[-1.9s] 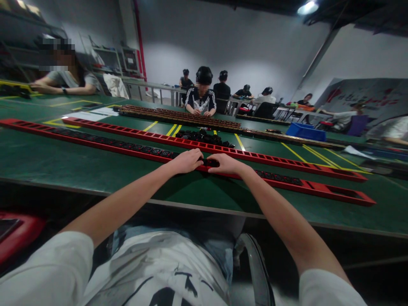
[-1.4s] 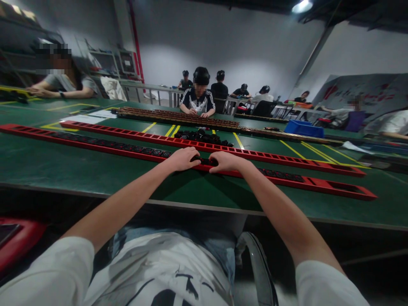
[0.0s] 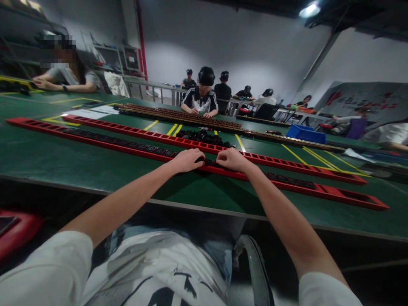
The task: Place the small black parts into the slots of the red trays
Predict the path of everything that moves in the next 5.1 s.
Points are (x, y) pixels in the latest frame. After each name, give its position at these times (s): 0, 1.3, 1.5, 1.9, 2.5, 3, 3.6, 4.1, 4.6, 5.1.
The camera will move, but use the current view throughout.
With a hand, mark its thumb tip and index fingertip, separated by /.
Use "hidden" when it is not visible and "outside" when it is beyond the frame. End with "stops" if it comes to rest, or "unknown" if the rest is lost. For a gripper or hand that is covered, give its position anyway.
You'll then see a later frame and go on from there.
left hand: (204, 162)/(204, 158) (203, 162)/(204, 158) (203, 162)/(204, 158) (202, 162)/(205, 160) (202, 163)/(206, 160) (202, 162)/(204, 159) (203, 161)/(203, 159) (203, 163)/(203, 159) (179, 161)/(177, 155) (172, 156)/(167, 153)
right hand: (218, 162)/(218, 164) (215, 162)/(215, 164) (215, 162)/(214, 164) (212, 163)/(210, 165) (211, 161)/(210, 165) (209, 171)/(205, 160) (209, 171)/(204, 160) (209, 171)/(204, 160) (209, 171)/(200, 155) (203, 169)/(195, 158)

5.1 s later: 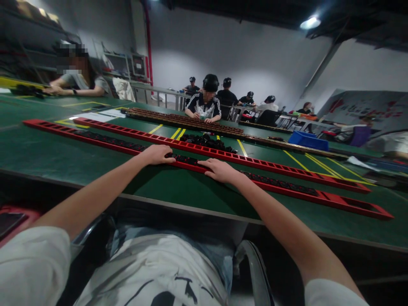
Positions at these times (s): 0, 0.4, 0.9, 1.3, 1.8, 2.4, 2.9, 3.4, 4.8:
left hand: (176, 160)/(170, 156) (176, 160)/(169, 157) (175, 159)/(169, 157) (175, 159)/(169, 156) (169, 153)/(164, 147) (166, 145)/(157, 153) (166, 151)/(159, 156) (165, 150)/(159, 156) (161, 148)/(161, 152)
right hand: (205, 172)/(197, 161) (205, 174)/(200, 160) (206, 174)/(203, 165) (206, 174)/(203, 165) (219, 171)/(215, 164) (215, 169)/(217, 166) (209, 167)/(215, 171) stops

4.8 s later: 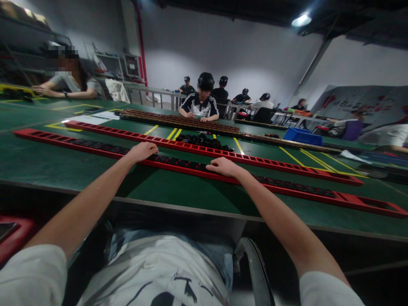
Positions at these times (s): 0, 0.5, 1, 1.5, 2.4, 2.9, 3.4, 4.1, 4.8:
right hand: (205, 167)/(214, 172) (204, 167)/(214, 172) (204, 170)/(199, 166) (205, 166)/(198, 164) (201, 176)/(198, 165) (202, 175)/(195, 161) (202, 175)/(194, 164) (201, 174)/(195, 167) (192, 173)/(192, 167)

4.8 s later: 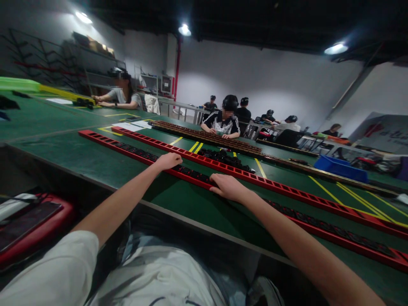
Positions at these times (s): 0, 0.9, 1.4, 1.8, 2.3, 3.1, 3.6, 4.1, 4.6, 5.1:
long red slotted tray filled with black parts: (214, 185) (214, 185) (214, 185) (214, 185) (215, 186) (229, 194) (232, 195) stops
left hand: (181, 161)/(179, 165) (182, 162)/(179, 165) (182, 162)/(179, 165) (182, 162)/(179, 165) (180, 156)/(179, 160) (184, 176)/(184, 168) (173, 184)/(176, 170) unknown
right hand: (211, 190)/(211, 183) (206, 188)/(207, 181) (206, 188)/(204, 179) (205, 189)/(198, 176) (215, 193)/(208, 176) (245, 210)/(244, 196) (249, 209)/(252, 193) (248, 210)/(250, 194) stops

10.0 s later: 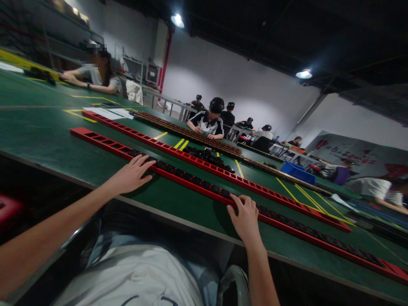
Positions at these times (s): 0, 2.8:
right hand: (231, 205)/(231, 195) (222, 210)/(220, 195)

